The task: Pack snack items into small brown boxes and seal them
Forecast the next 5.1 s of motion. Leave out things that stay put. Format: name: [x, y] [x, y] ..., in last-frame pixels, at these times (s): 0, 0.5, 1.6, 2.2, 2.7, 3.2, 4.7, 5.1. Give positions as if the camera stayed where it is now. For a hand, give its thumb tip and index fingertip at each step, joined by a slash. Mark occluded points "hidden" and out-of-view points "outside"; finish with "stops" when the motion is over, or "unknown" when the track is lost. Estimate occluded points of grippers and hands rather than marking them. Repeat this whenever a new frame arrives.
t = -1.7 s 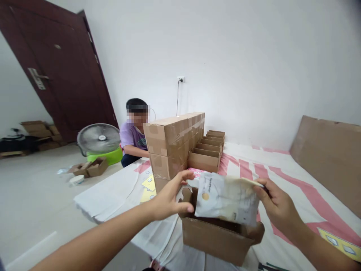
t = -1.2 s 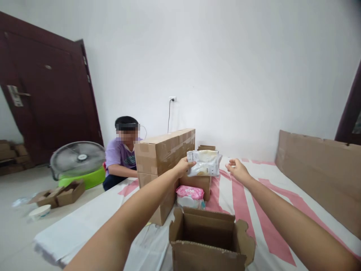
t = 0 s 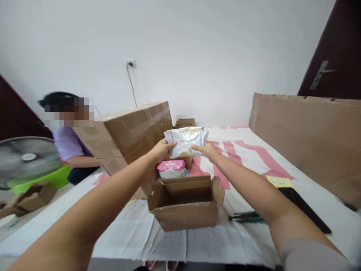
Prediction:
white and yellow snack pouch: [186, 142] [231, 156] [199, 214] [194, 207] [197, 197] [197, 195] [195, 196] [191, 201]
small brown cardboard box: [186, 205] [188, 203] hidden [193, 176] [194, 171] [190, 171] [183, 171] [171, 175]
small blue-edged white label: hidden hidden hidden hidden hidden hidden [164, 180] [151, 199]
left hand: [182, 143]/[179, 140] [181, 221]/[191, 200] unknown
right hand: [191, 148]/[194, 143] [235, 161]/[236, 158] [210, 216]/[209, 208] [203, 206]/[208, 195] [205, 193]/[207, 188] [205, 191]/[208, 188] [203, 193]/[205, 188] [199, 197]/[203, 193]

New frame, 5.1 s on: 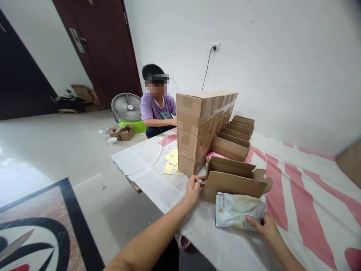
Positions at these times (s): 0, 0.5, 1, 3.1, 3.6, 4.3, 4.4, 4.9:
white and yellow snack pouch: [240, 212] [221, 194] [218, 189] stops
small blue-edged white label: [200, 182] [198, 184] [211, 201] outside outside outside stops
left hand: [200, 180]/[199, 182] [199, 182]/[198, 184] [210, 199]/[209, 200] [253, 247]/[249, 246] [250, 244]/[248, 244] [248, 241]/[247, 243] stops
right hand: [248, 213]/[249, 209] [228, 199]/[233, 196] [232, 212]/[237, 204] [357, 248]/[358, 250] outside outside outside outside

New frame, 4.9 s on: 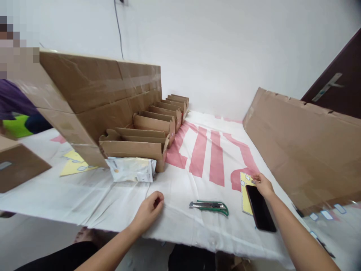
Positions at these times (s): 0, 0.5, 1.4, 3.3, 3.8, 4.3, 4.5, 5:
small brown cardboard box: [14, 162] [14, 162] [14, 162] [14, 162] [64, 187] [102, 205] [132, 203] [156, 203]
green utility knife: [210, 206] [210, 206] [210, 206] [210, 206] [210, 206] [210, 206] [210, 206] [208, 181]
right hand: [251, 177]/[251, 177] [243, 177]/[244, 176] [250, 173]/[250, 173] unknown

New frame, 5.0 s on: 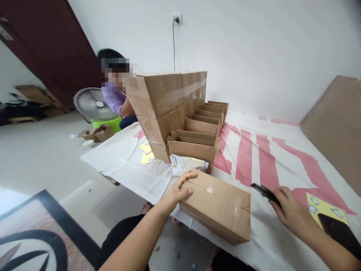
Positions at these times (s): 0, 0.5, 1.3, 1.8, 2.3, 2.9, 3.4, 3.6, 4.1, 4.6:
green utility knife: [267, 194] [215, 180] [273, 200] [294, 206] [263, 209] hidden hidden hidden hidden hidden
left hand: [193, 190]/[196, 176] [195, 192]/[197, 175] [196, 192]/[198, 176] [196, 192]/[199, 177] [196, 191]/[198, 176] [196, 192]/[198, 176] [196, 192]/[198, 176] [197, 191]/[199, 176] [197, 191]/[194, 168] [197, 191]/[196, 170]
right hand: [270, 199]/[263, 189] [210, 185]/[201, 177] [265, 205]/[248, 197] [287, 212]/[265, 203] [275, 217]/[263, 205] [249, 200]/[239, 194] [248, 197]/[244, 201] [253, 196]/[250, 201] [251, 213]/[249, 205] [254, 209]/[249, 211]

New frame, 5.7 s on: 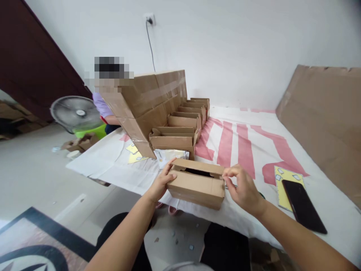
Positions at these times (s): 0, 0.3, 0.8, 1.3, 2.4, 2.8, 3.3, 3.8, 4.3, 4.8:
small brown cardboard box: [197, 183] [196, 181] [196, 181] [196, 181] [193, 180] [191, 180] stops
left hand: [176, 174]/[176, 157] [177, 174]/[176, 157] [177, 174]/[177, 157] [177, 173]/[176, 157] [172, 171]/[172, 160] [170, 170]/[170, 160] stops
right hand: [228, 178]/[226, 179] [238, 215]/[235, 217] [237, 215]/[236, 216] [233, 215]/[226, 206] [220, 194]/[221, 186] [218, 192]/[219, 180] [213, 191]/[215, 177] [216, 181]/[216, 177] [217, 182]/[217, 182] [221, 181]/[220, 184]

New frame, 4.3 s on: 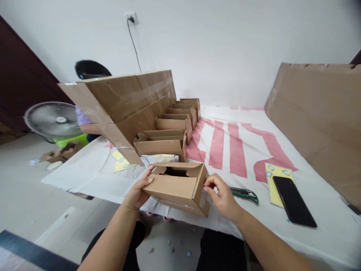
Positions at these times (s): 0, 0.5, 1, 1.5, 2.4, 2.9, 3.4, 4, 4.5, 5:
small brown cardboard box: [177, 188] [177, 189] [179, 189] [182, 191] [185, 194] [186, 196] [185, 198] [180, 199] [182, 201] [181, 204]
small blue-edged white label: [204, 189] [206, 189] [210, 193] [267, 186] [274, 189] [270, 176] hidden hidden hidden hidden
left hand: [153, 178]/[156, 166] [154, 178]/[157, 166] [156, 179]/[159, 167] [159, 179]/[161, 168] [163, 180]/[166, 169] [164, 182]/[166, 169] [159, 198]/[159, 200] [155, 229]/[167, 224] [167, 194]/[176, 191] unknown
right hand: [206, 187]/[206, 188] [210, 186]/[209, 189] [212, 194]/[212, 191] [269, 185]/[265, 181] [277, 181]/[271, 173] [273, 178]/[268, 172] [243, 186]/[237, 180] [205, 246]/[203, 219] [218, 240]/[216, 210] [219, 222]/[215, 206]

